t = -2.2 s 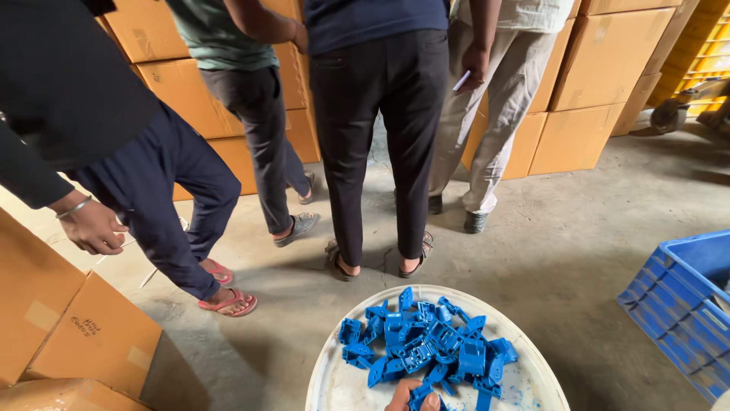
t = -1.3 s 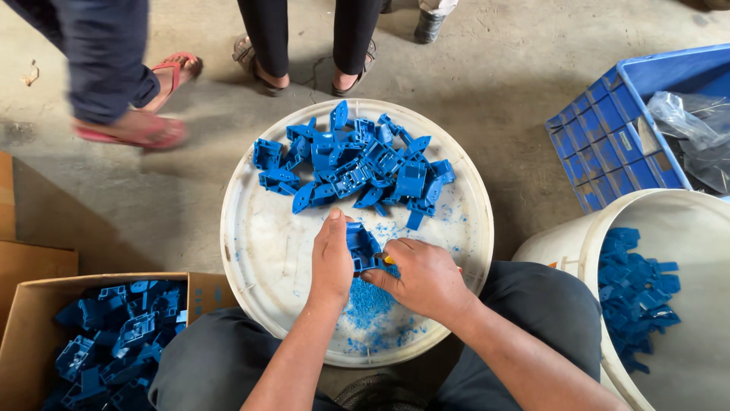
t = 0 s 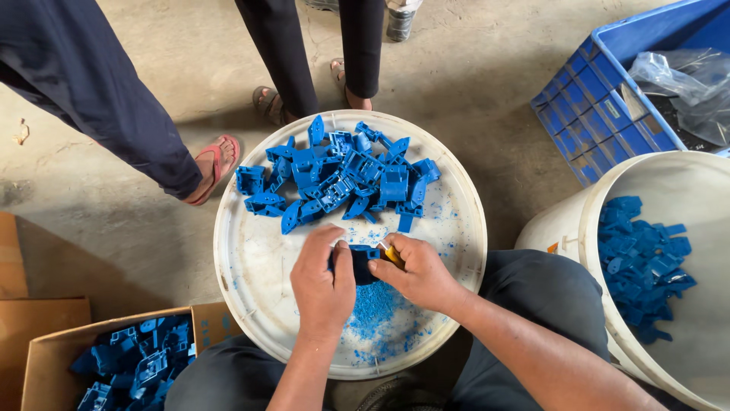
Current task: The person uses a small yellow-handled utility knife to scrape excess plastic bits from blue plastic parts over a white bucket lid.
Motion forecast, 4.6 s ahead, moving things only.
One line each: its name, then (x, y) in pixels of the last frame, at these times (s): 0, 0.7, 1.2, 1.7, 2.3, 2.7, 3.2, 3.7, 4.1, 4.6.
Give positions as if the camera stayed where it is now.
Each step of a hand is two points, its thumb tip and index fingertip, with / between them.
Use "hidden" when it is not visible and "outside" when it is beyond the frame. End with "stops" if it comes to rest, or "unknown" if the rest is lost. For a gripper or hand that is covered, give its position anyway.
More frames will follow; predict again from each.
yellow-handled utility knife: (392, 255) (382, 261) (382, 261) (380, 265) (380, 276) (380, 287) (390, 260) stops
left hand: (345, 236)/(340, 233) (344, 243)/(343, 242) (344, 244)/(343, 243) (345, 242)/(341, 243) (344, 242)/(339, 241) (342, 241)/(339, 240) (334, 241)/(347, 248) (335, 241)/(351, 250) stops
right hand: (371, 268)/(386, 266) (357, 317)/(375, 260) (356, 317)/(380, 262) (354, 315)/(383, 268) (353, 308)/(385, 283) (354, 304)/(387, 293) (369, 272)/(381, 268) (358, 289)/(382, 260) stops

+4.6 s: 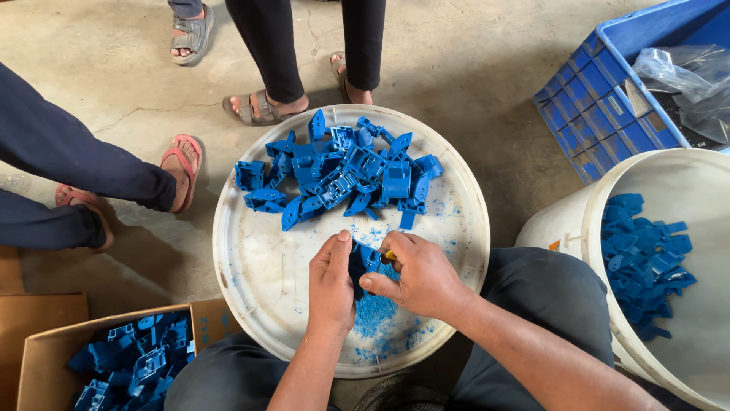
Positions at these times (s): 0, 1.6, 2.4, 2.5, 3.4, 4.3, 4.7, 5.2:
left hand: (342, 237)/(353, 253) (354, 229)/(359, 246) (344, 235)/(357, 255) (346, 235)/(358, 254) (345, 240)/(348, 248) (352, 254)/(351, 248) (344, 236)/(355, 253) (351, 238)/(358, 257)

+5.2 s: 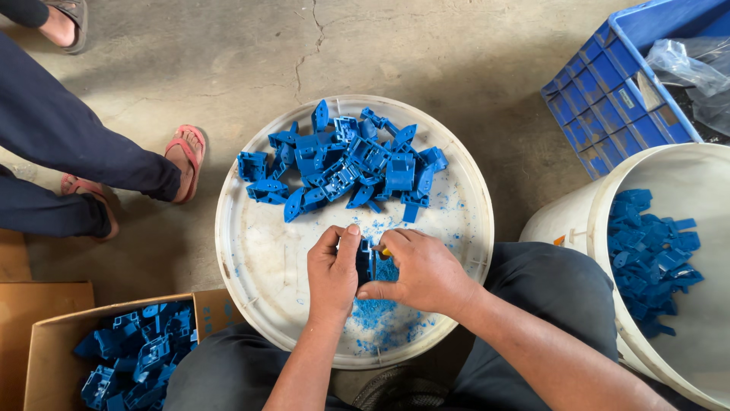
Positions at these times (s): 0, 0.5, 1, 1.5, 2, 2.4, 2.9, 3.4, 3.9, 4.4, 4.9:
blue plastic part: (364, 259) (365, 262) (368, 260) (369, 261) (367, 260) (365, 259) (361, 258) (350, 252) (354, 252) (354, 249) (366, 261)
yellow-handled utility knife: (387, 252) (385, 253) (385, 263) (389, 260) (390, 260) (389, 264) (391, 270) (392, 266) (389, 263) (390, 266) hidden
left hand: (354, 229)/(360, 248) (354, 228)/(361, 250) (355, 226)/(360, 249) (357, 227)/(361, 250) (356, 225)/(361, 249) (352, 224)/(358, 249) (345, 223)/(352, 246) (318, 231)/(326, 233) (326, 236)/(333, 233) (321, 230)/(334, 230) (351, 227)/(357, 244)
right hand: (359, 303)/(386, 254) (360, 307)/(390, 257) (359, 299)/(389, 264) (362, 299)/(392, 264) (360, 298)/(392, 260) (359, 295)/(388, 265) (357, 295)/(389, 273) (361, 287)/(388, 271) (362, 275)/(390, 269) (370, 272)/(396, 277) (382, 238)/(392, 239)

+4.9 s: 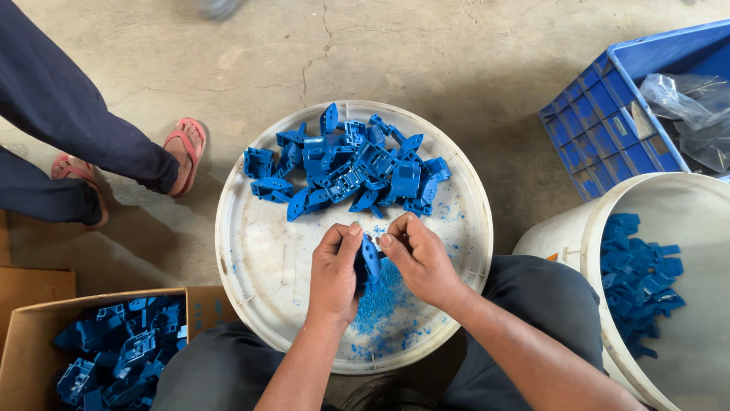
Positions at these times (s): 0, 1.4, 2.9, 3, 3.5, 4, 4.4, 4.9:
blue plastic part: (366, 261) (358, 251) (355, 251) (355, 252) (356, 248) (356, 249) (365, 259) (365, 263)
left hand: (354, 227)/(359, 244) (357, 230)/(351, 238) (354, 224)/(350, 237) (355, 225)/(351, 237) (366, 228)/(352, 243) (366, 227)/(351, 244) (378, 238)/(358, 252) (368, 237)/(357, 246)
right hand: (384, 239)/(393, 241) (367, 275)/(383, 252) (360, 280)/(381, 252) (361, 279)/(382, 252) (365, 278)/(385, 255) (366, 291)/(387, 257) (366, 301)/(389, 268) (361, 300)/(392, 276)

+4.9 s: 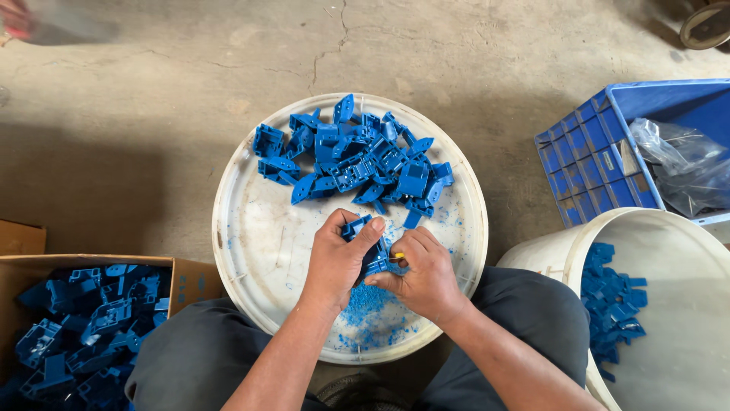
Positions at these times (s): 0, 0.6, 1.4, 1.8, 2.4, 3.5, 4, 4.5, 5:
blue plastic part: (372, 248) (377, 244) (331, 235) (345, 249) (343, 250) (339, 243) (337, 242) (345, 237) (347, 240)
yellow-handled utility knife: (399, 257) (400, 250) (388, 294) (389, 301) (384, 297) (367, 253) (359, 271) (390, 281) (366, 265)
left hand: (379, 221)/(366, 230) (367, 229)/(368, 236) (320, 208)/(315, 212) (333, 220)/(331, 217) (331, 219)/(329, 218) (323, 214)/(321, 215) (324, 214)/(321, 212) (339, 218)/(340, 210) (343, 220)/(337, 227)
right hand: (364, 283)/(398, 264) (380, 255)/(393, 251) (374, 263)/(353, 254) (355, 266)/(345, 277) (355, 273)/(339, 282) (366, 262)/(369, 257) (360, 285)/(357, 274) (375, 251)/(363, 264) (365, 277)/(370, 275)

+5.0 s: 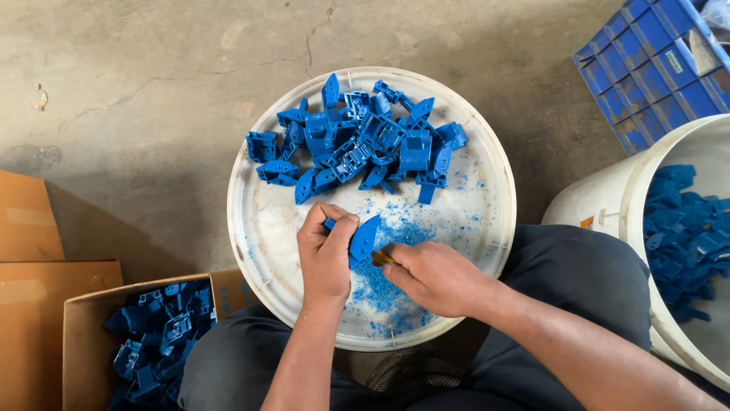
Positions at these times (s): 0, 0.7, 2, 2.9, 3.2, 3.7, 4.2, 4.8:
blue plastic part: (360, 239) (361, 245) (360, 239) (371, 250) (370, 245) (367, 245) (363, 241) (368, 244)
yellow-handled utility knife: (386, 259) (380, 268) (401, 245) (396, 256) (393, 247) (391, 248) (388, 236) (396, 243)
left hand: (353, 219)/(347, 227) (350, 226)/(343, 235) (392, 274)/(372, 219) (398, 283)/(386, 238) (405, 268)/(388, 233) (403, 266)/(385, 231) (403, 251)/(374, 220) (401, 265)/(381, 226)
right hand: (385, 272)/(393, 268) (381, 276)/(381, 270) (409, 252)/(399, 242) (400, 264)/(402, 248) (402, 256)/(402, 238) (401, 254)/(399, 240) (407, 243)/(397, 231) (404, 251)/(401, 237)

